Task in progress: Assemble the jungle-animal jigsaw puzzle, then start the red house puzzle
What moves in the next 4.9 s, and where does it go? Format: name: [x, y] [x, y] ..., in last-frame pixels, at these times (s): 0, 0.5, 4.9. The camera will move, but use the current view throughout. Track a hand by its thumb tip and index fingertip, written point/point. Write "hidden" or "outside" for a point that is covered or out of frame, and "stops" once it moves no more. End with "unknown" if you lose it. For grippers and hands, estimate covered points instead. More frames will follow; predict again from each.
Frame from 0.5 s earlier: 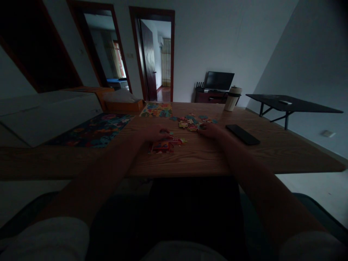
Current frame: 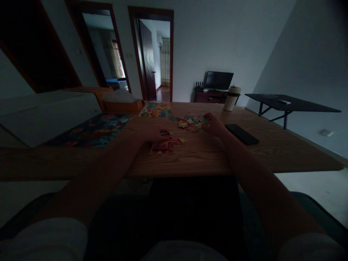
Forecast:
light blue and red puzzle piece: [204, 122] [178, 135] [176, 131]
right hand: [201, 126]/[202, 118] [185, 141]/[180, 137] unknown

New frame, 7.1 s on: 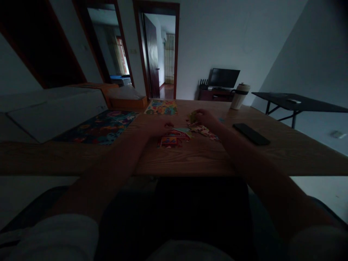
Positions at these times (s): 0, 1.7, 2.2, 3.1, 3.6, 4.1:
green puzzle piece: [193, 117] hidden hidden [183, 120] [176, 118] [178, 119]
left hand: [172, 129]/[173, 127] [167, 129]/[169, 131] [167, 133]/[169, 133] [181, 125]/[184, 120] [174, 122]/[172, 114] [176, 124]/[175, 117]
right hand: [193, 115]/[192, 115] [208, 117]/[207, 118] [195, 119]/[195, 116] [184, 116]/[186, 115] [195, 108]/[195, 108] [195, 115]/[198, 116]

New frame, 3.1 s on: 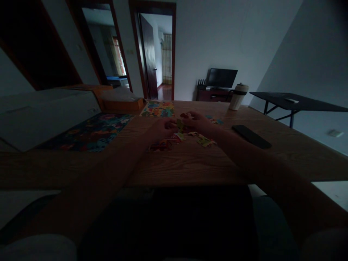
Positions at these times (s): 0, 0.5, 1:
green puzzle piece: [180, 125] [173, 122] [175, 123]
left hand: [178, 130]/[181, 124] [170, 126]/[169, 118] [173, 129]/[172, 122]
right hand: [181, 120]/[183, 120] [193, 110]/[193, 110] [193, 118]/[196, 119]

